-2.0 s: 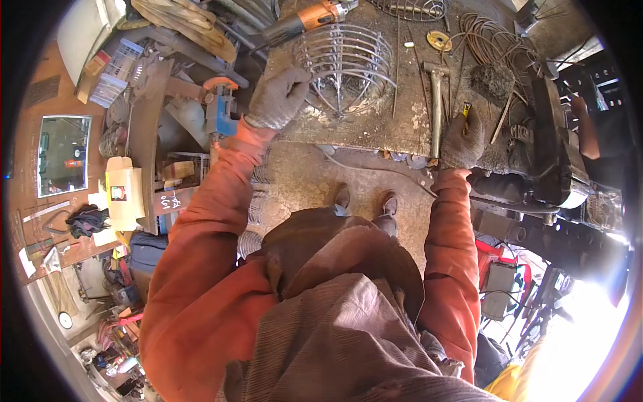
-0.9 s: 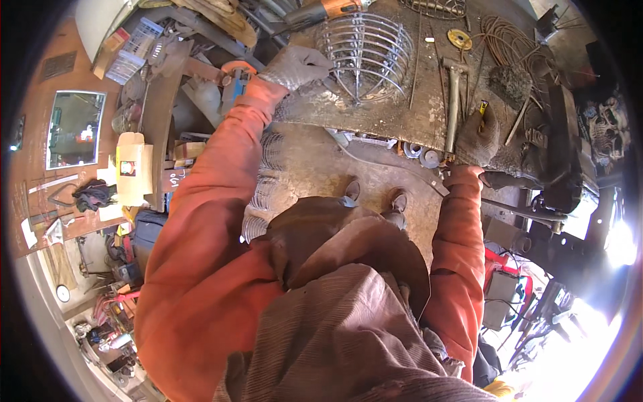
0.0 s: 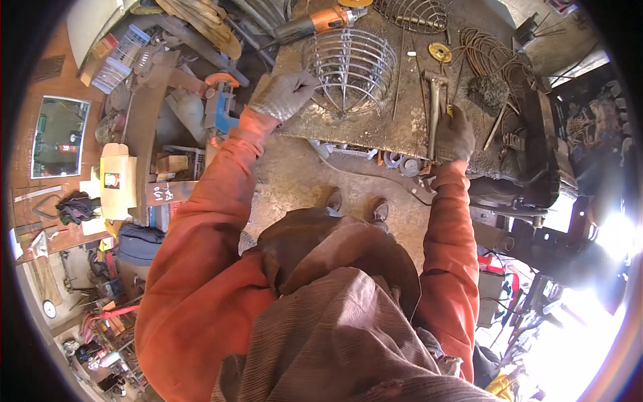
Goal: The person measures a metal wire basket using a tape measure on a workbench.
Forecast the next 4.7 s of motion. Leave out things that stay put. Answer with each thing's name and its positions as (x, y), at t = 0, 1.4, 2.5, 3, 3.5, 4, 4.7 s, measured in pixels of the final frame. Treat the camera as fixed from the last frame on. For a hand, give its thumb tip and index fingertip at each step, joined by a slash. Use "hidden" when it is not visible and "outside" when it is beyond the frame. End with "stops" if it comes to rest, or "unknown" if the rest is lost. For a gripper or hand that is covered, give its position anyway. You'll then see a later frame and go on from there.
curved metal rod: hidden (474, 132) (554, 290) (581, 217) (557, 112) (510, 56) (492, 68)
left hand: (314, 89)/(316, 82) (330, 119)/(332, 109) (524, 157)/(537, 133) (556, 165)/(549, 135) (549, 177)/(536, 150) (548, 181)/(525, 165) (566, 124)/(559, 111)
right hand: (449, 110)/(456, 105) (466, 162)/(474, 148) (531, 284)/(534, 280) (575, 237)/(576, 230) (575, 122)/(572, 116) (525, 60)/(519, 57) (518, 65)/(512, 61)

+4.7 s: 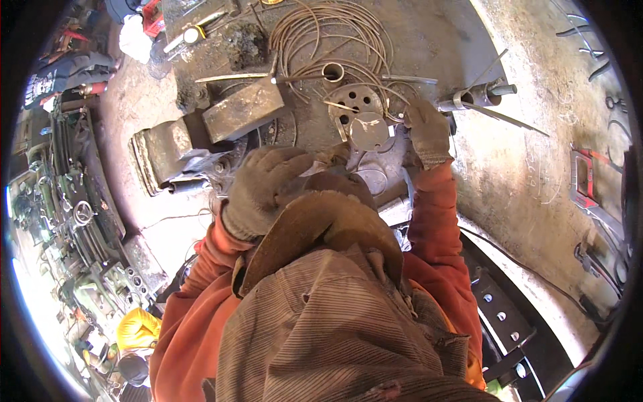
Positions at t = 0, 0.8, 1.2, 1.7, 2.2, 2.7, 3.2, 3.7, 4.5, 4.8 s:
curved metal rod: (352, 68) (337, 77) (323, 81) (325, 80) (323, 84) (333, 81) (327, 82) (325, 81) (328, 80) (320, 89)
left hand: (307, 193)/(306, 157) (353, 158)/(355, 136) (380, 163)/(386, 137) (417, 138)/(420, 114) (410, 135)/(406, 126) (408, 135)/(410, 123) (403, 141)/(407, 132) (404, 134)/(408, 124) (406, 116)/(409, 107) (403, 124)/(405, 113)
right hand: (407, 112)/(408, 104) (403, 102)/(403, 100) (403, 108)/(403, 101) (401, 127)/(406, 114) (391, 138)/(410, 127) (402, 137)/(414, 133) (397, 144)/(411, 136) (402, 135)/(412, 131) (399, 128)/(408, 123) (401, 134)/(405, 126)

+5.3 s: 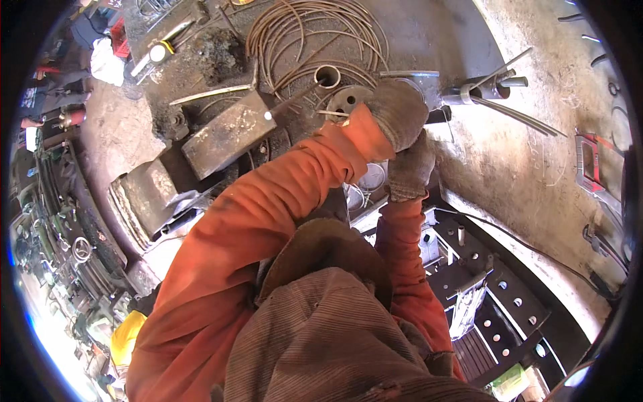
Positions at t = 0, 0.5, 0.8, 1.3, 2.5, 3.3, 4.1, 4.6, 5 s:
curved metal rod: (320, 84) (321, 86) (415, 51) (358, 82) (315, 84) (322, 79) (320, 81) (321, 81) (314, 87)
left hand: (408, 117)/(410, 108) (398, 97)/(411, 85) (413, 51)/(410, 31) (310, 155)/(299, 128) (408, 121)/(413, 105) (409, 147)/(408, 138) (409, 122)/(412, 109) (408, 122)/(411, 109) (408, 118)/(407, 104)
right hand: (392, 134)/(405, 127) (428, 115)/(425, 102) (419, 102)/(412, 94) (406, 102)/(401, 97) (407, 126)/(405, 121) (390, 153)/(402, 144) (395, 130)/(409, 122) (403, 126)/(410, 121) (397, 122)/(404, 111)

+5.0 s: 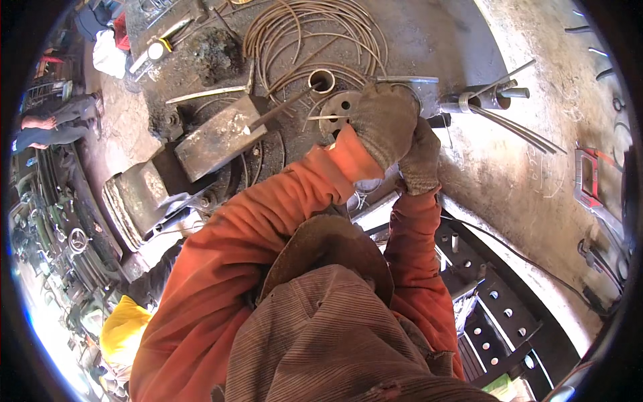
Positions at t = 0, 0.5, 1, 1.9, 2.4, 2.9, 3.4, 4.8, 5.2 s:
curved metal rod: (311, 88) (312, 88) (312, 83) (314, 89) (303, 99) hidden hidden (257, 76) (335, 68)
left hand: (405, 123)/(405, 109) (408, 122)/(407, 109) (406, 124)/(408, 114) (407, 136)/(405, 125) (408, 150)/(401, 132) (412, 149)/(412, 137) (417, 92)/(406, 56) (376, 76)/(365, 65) (321, 129)/(312, 114)
right hand: (394, 127)/(402, 115) (396, 128)/(404, 117) (385, 132)/(401, 120) (400, 146)/(403, 145) (373, 164)/(382, 148) (377, 151)/(393, 137) (353, 118)/(353, 95) (401, 78)/(391, 65) (412, 111)/(403, 99)

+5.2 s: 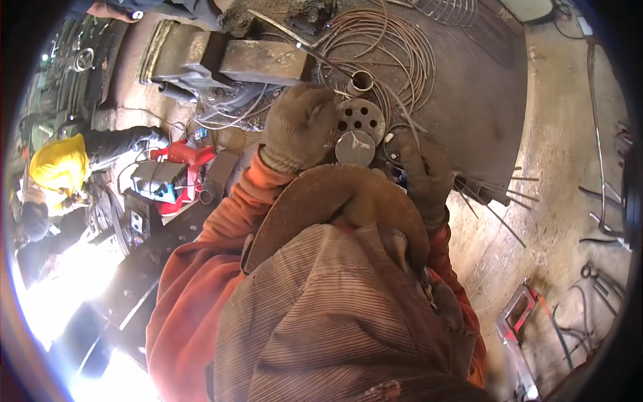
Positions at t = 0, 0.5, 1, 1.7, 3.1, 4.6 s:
curved metal rod: (377, 80) (353, 78) (351, 78) (375, 80) (350, 84) (350, 87)
short metal pin: hidden (340, 95) (389, 162) hidden hidden hidden
left hand: (333, 110)/(336, 96) (329, 105)/(332, 94) (366, 147)/(375, 126) (424, 135)/(415, 148) (378, 170)/(397, 156) (391, 168)/(404, 161)
right hand: (407, 149)/(406, 136) (416, 179)/(421, 165) (400, 174)/(400, 154) (383, 166)/(396, 153) (387, 149)/(387, 140) (358, 163)/(383, 156)

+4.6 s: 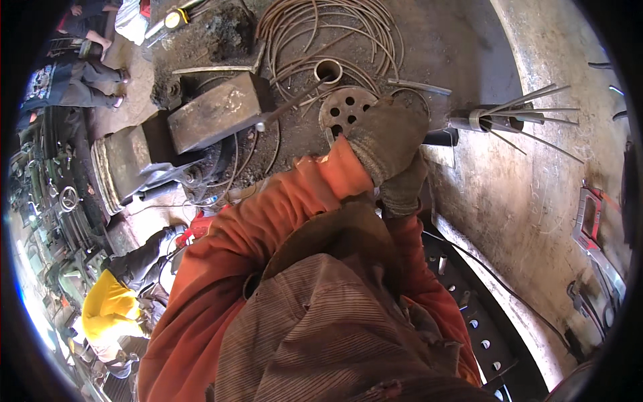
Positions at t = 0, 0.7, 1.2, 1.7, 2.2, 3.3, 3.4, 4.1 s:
curved metal rod: (320, 83) (310, 90) (319, 87) (361, 79) (291, 130) (238, 202) (233, 213) (132, 276)
left hand: (407, 142)/(417, 128) (403, 147)/(416, 121) (410, 154)/(410, 146) (356, 165)/(361, 141) (318, 183)/(319, 168) (217, 248)/(243, 230) (225, 250)/(240, 236) (124, 300)/(138, 292)
right hand: (373, 154)/(393, 133) (376, 156)/(397, 135) (367, 165)/(396, 146) (404, 142)/(396, 136) (361, 196)/(352, 183) (284, 170)/(277, 159) (277, 186)/(268, 175) (128, 268)/(125, 262)

